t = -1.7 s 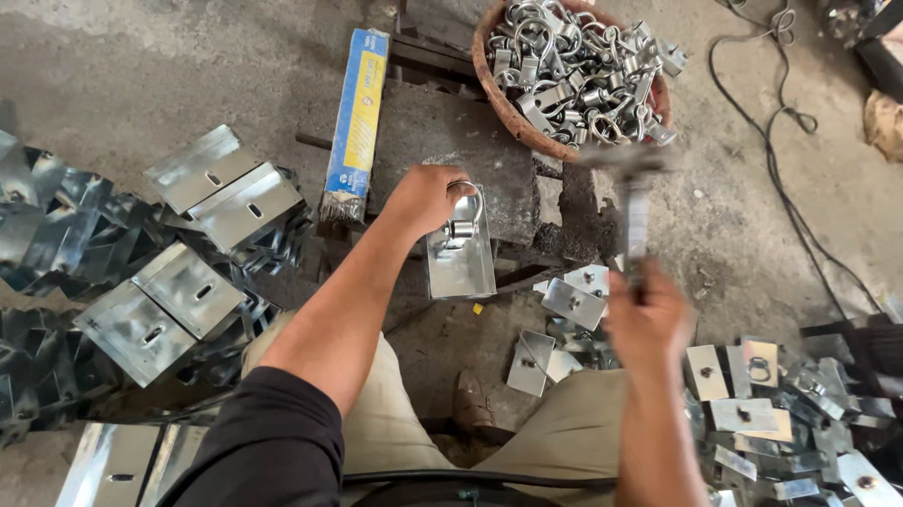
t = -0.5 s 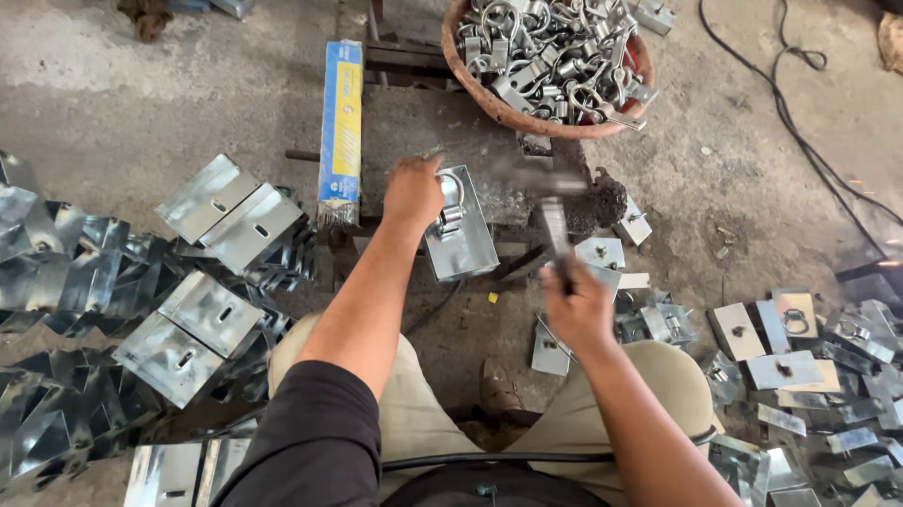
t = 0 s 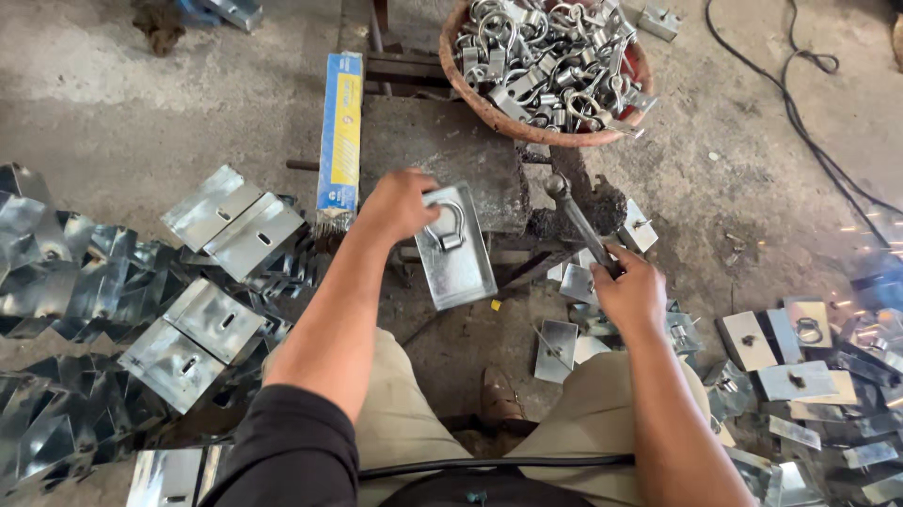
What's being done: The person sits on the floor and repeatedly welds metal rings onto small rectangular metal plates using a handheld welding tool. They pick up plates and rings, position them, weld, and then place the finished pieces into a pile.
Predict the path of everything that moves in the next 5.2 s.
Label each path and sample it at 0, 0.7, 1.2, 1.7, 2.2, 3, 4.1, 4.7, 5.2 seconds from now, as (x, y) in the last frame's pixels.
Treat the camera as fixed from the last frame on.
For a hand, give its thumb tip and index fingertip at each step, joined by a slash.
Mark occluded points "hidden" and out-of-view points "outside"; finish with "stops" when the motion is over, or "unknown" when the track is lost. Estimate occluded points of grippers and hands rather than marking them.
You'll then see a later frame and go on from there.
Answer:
metal plate with ring: (453, 246) (438, 188) (434, 181) (436, 179) (440, 176) (442, 171) stops
ball-peen hammer: (586, 230) (618, 231) stops
welding electrode holder with rod: hidden hidden hidden (818, 351) (606, 310) (590, 309) (586, 303) stops
left hand: (438, 209)/(435, 192) (442, 215)/(434, 201) (434, 171)/(431, 166) (426, 165)/(426, 157) (428, 162)/(425, 155) (428, 158)/(425, 151) (417, 155)/(419, 143) (422, 150)/(421, 143) (420, 147)/(419, 141)
right hand: (593, 271)/(606, 248) (649, 279)/(659, 263) (713, 422)/(705, 421) (830, 330)/(813, 317) (557, 329)/(597, 310) (543, 331)/(587, 303) (540, 327)/(582, 305) stops

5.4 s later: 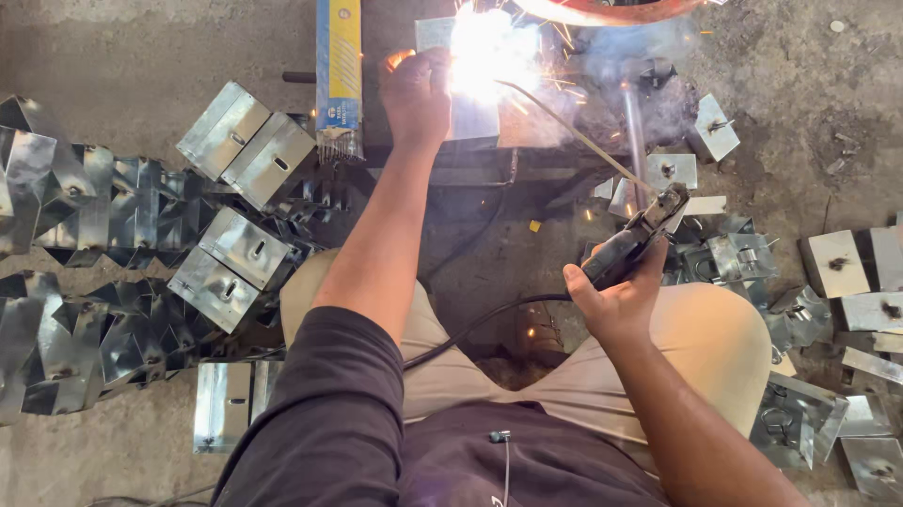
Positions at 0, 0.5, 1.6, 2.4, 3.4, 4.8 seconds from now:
metal plate with ring: (457, 79) (453, 80) (462, 108) (462, 108) (426, 69) (449, 87)
welding electrode holder with rod: (631, 242) (669, 242) (692, 250) (687, 247) (689, 239) (679, 247)
left hand: (444, 59)/(444, 55) (442, 65)/(443, 59) (680, 443)/(722, 375) (701, 463)/(734, 343) (376, 125)/(409, 101) (401, 152)/(476, 137)
right hand: (571, 269)/(622, 243) (622, 250)/(663, 229) (659, 250)/(678, 237) (657, 248)/(676, 235) (670, 236)/(673, 226) (670, 238)/(669, 225)

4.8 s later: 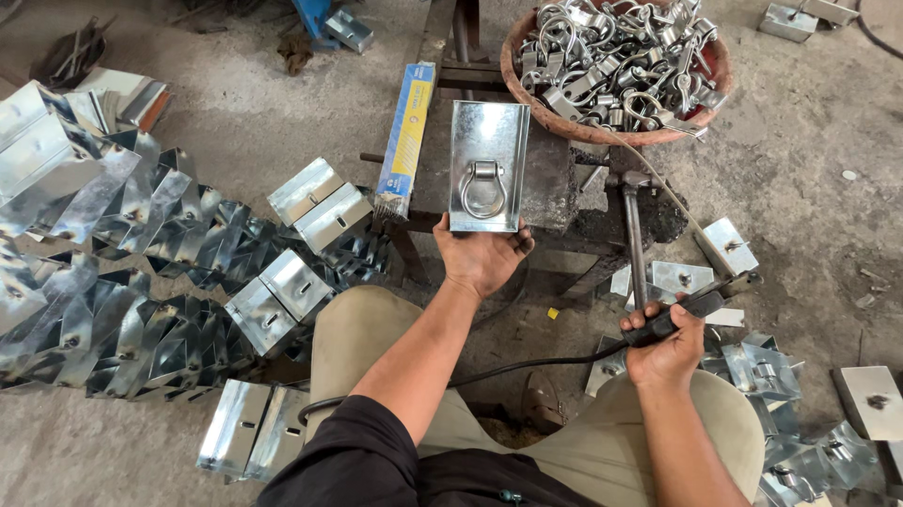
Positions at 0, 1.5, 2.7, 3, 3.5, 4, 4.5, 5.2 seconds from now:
metal plate with ring: (488, 166) (523, 171) (483, 173) (491, 172) (487, 170) (482, 171) (481, 139) (487, 158)
ball-peen hammer: (634, 239) (634, 239) (631, 235) (635, 229) (595, 157) (587, 198) (619, 235) (631, 244)
welding electrode holder with rod: (681, 314) (835, 466) (768, 478) stops
left hand: (446, 213)/(508, 207) (457, 196)/(516, 209) (482, 192)/(495, 94) (478, 193)/(493, 113) (477, 192)/(492, 114) (473, 195)/(496, 111) (417, 156)/(464, 156) (440, 196)/(491, 203)
right hand: (679, 310)/(680, 300) (843, 450)/(809, 442) (619, 271)/(647, 245) (633, 273)/(650, 244) (594, 235)/(611, 204) (604, 257)/(616, 222) (621, 274)/(632, 256) (796, 435)/(822, 443)

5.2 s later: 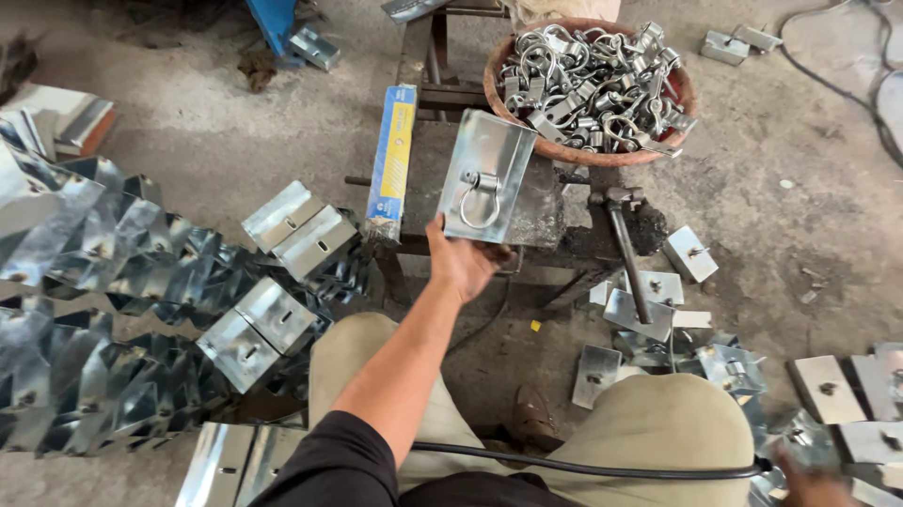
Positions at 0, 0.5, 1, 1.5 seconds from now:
metal plate with ring: (485, 177) (490, 218) (491, 212) (485, 209)
welding electrode holder with rod: (769, 463) (818, 437) (699, 342) (669, 326)
left hand: (439, 215)/(489, 220) (443, 253)/(440, 184) (445, 248)/(441, 182) (438, 243)/(436, 177)
right hand: (784, 416)/(806, 421) (814, 440)/(817, 420) (675, 327)/(695, 314) (610, 337)/(639, 325)

